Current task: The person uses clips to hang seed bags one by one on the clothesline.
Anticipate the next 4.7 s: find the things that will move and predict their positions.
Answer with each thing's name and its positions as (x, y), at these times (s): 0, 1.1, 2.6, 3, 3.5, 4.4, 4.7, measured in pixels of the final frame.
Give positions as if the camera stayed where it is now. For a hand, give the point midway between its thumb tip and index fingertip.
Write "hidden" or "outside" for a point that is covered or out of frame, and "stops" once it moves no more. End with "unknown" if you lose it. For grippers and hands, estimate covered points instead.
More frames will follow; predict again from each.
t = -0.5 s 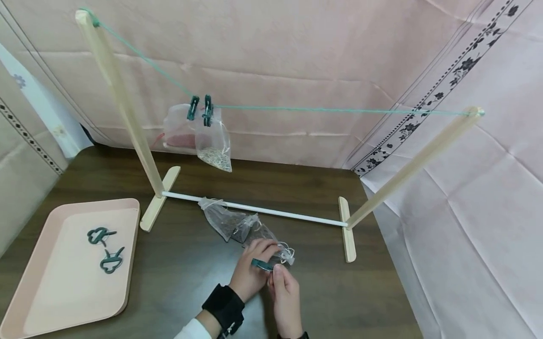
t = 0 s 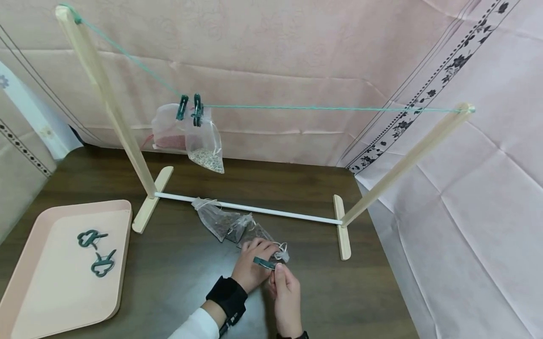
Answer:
dark green clip: (264, 264) (268, 259) (268, 202) (266, 190) (264, 177) (251, 135) (249, 122)
mesh bag of dark seeds: (266, 240) (264, 243) (242, 228) (233, 217) (230, 193) (220, 165) (223, 160)
left hand: (276, 254) (269, 254) (240, 224) (227, 203) (224, 172) (221, 136) (223, 127)
right hand: (273, 272) (276, 268) (279, 214) (276, 200) (278, 188) (266, 148) (264, 136)

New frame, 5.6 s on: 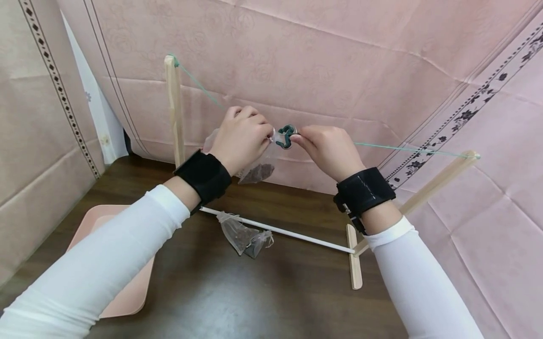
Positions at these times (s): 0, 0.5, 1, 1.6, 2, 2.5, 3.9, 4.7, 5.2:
dark green clip: (287, 137) (281, 139) (273, 142) (271, 148) stops
mesh bag of dark seeds: (261, 167) (258, 168) (255, 171) (255, 175) (258, 178) (260, 182) (262, 176) stops
left hand: (268, 136) (266, 141) (263, 144) (260, 148) (260, 152) (256, 161) (241, 181) (224, 210) (200, 219)
right hand: (299, 144) (290, 144) (283, 148) (274, 158) (273, 158) (271, 160) (291, 190) (284, 218) (277, 232)

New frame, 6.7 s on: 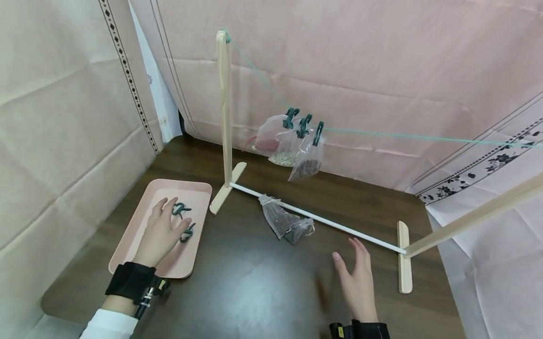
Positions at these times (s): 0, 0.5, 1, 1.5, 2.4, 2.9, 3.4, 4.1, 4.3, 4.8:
dark green clip: (187, 233) (185, 228) (189, 228) (191, 230) (189, 231) (194, 229) (232, 237) (267, 252) (270, 260) (273, 266)
left hand: (182, 209) (185, 224) (190, 229) (189, 234) (185, 233) (194, 231) (237, 239) (271, 246) (274, 257) (277, 263)
right hand: (340, 247) (341, 257) (334, 262) (330, 262) (336, 267) (332, 265) (318, 257) (291, 254) (285, 257) (278, 260)

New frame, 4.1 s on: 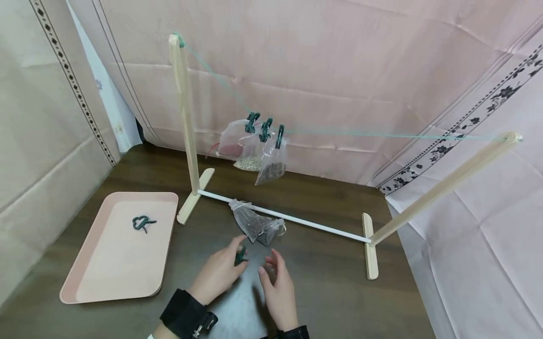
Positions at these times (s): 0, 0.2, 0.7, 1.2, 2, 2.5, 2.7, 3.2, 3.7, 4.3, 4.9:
dark green clip: (240, 256) (244, 263) (247, 268) (251, 270) (251, 271) (250, 271) (251, 271) stops
left hand: (245, 250) (248, 260) (252, 267) (253, 269) (254, 271) (252, 274) (249, 273) (247, 271) stops
right hand: (265, 256) (259, 259) (252, 263) (253, 266) (252, 271) (259, 273) stops

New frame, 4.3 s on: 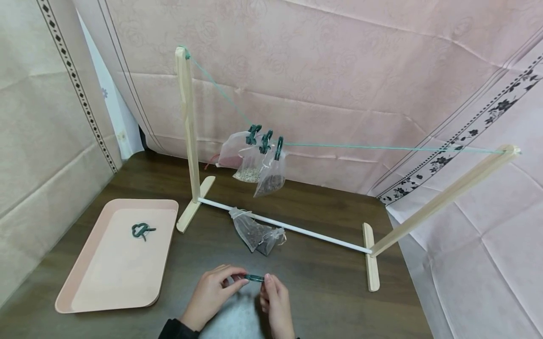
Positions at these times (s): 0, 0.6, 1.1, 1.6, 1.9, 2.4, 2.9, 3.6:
left hand: (246, 278) (245, 278) (246, 277) (249, 274) (248, 274) (249, 274) (248, 274) (234, 273)

